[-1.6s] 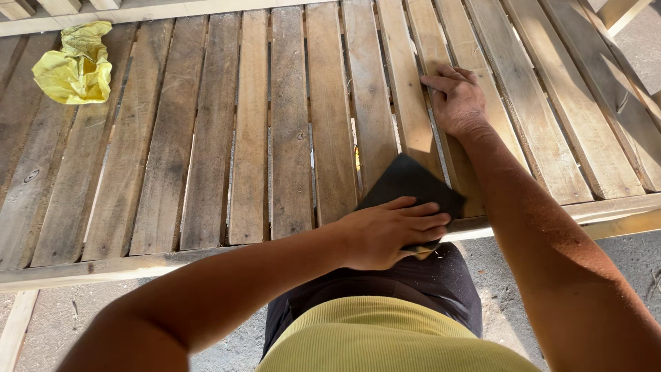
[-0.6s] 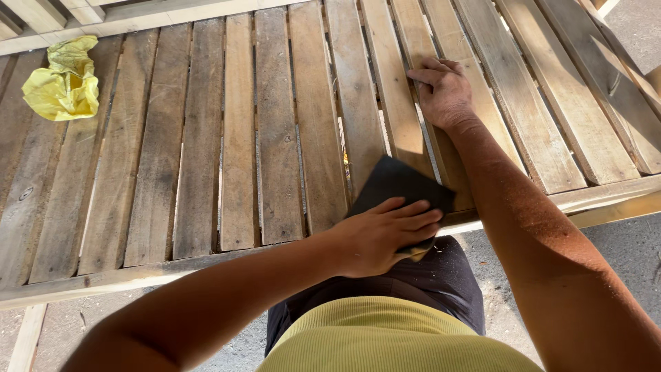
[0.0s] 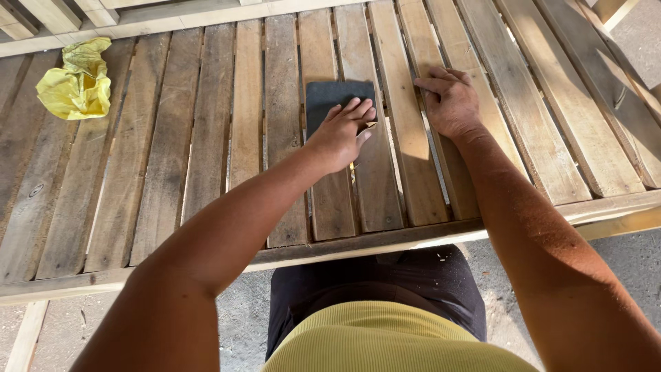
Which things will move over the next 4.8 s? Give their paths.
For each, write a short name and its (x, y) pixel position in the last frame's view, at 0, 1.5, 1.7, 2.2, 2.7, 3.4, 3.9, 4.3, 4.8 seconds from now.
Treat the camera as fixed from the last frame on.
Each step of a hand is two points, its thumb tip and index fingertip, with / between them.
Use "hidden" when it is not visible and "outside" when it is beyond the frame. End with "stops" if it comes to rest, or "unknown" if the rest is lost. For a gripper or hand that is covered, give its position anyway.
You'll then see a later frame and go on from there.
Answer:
dark gray sandpaper: (340, 112) (320, 154) (325, 204) (321, 116) (329, 172) (320, 90) (316, 63) (314, 56) (321, 130)
left hand: (371, 134)/(373, 115) (352, 172)/(347, 141) (356, 232)/(354, 196) (354, 130)/(345, 125) (363, 194)/(355, 166) (355, 101)/(346, 80) (353, 67)/(344, 50) (352, 55)/(342, 38) (358, 148)/(353, 126)
right hand: (423, 89)/(413, 78) (426, 87)/(417, 78) (426, 88)/(417, 79) (427, 88)/(418, 77) (432, 92)/(423, 81) (433, 105)/(424, 93) (431, 108)/(422, 95) stops

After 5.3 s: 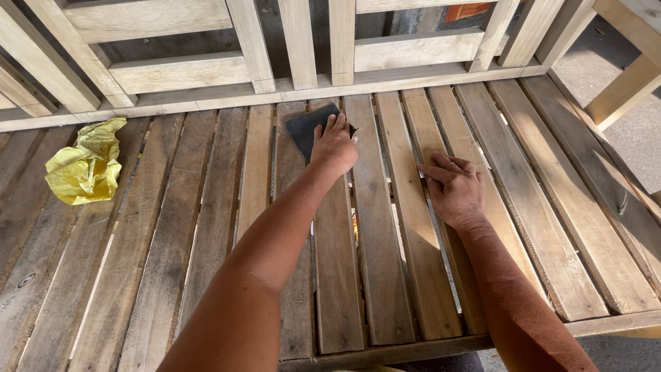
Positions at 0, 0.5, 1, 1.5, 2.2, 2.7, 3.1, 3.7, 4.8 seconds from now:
dark gray sandpaper: (318, 131) (323, 192) (318, 138) (324, 213) (325, 207) (337, 150) (347, 211) (347, 153) (336, 152)
left hand: (356, 137)/(344, 121) (358, 210)/(352, 189) (358, 143)/(346, 127) (364, 228)/(356, 203) (364, 232)/(356, 204) (372, 164)/(367, 147) (382, 238)/(377, 210) (383, 172)/(377, 161) (370, 165)/(364, 149)

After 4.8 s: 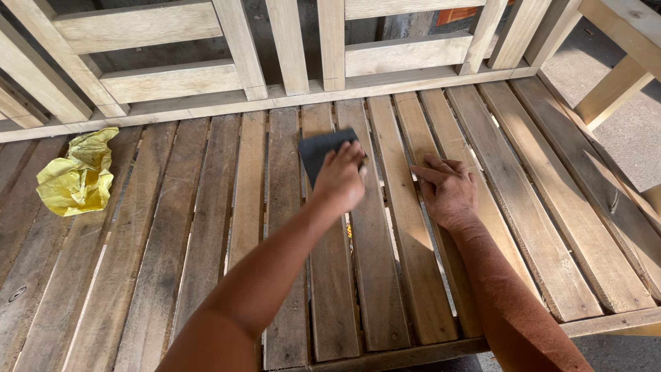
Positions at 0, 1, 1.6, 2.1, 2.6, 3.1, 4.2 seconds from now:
dark gray sandpaper: (330, 156) (319, 138) (323, 139) (321, 135) (322, 149) (334, 162) (341, 121)
left hand: (365, 169)/(359, 152) (343, 158)/(348, 150) (353, 150)/(354, 133) (350, 146)/(351, 129) (348, 162)/(350, 145) (364, 177)/(362, 162) (374, 126)/(372, 115)

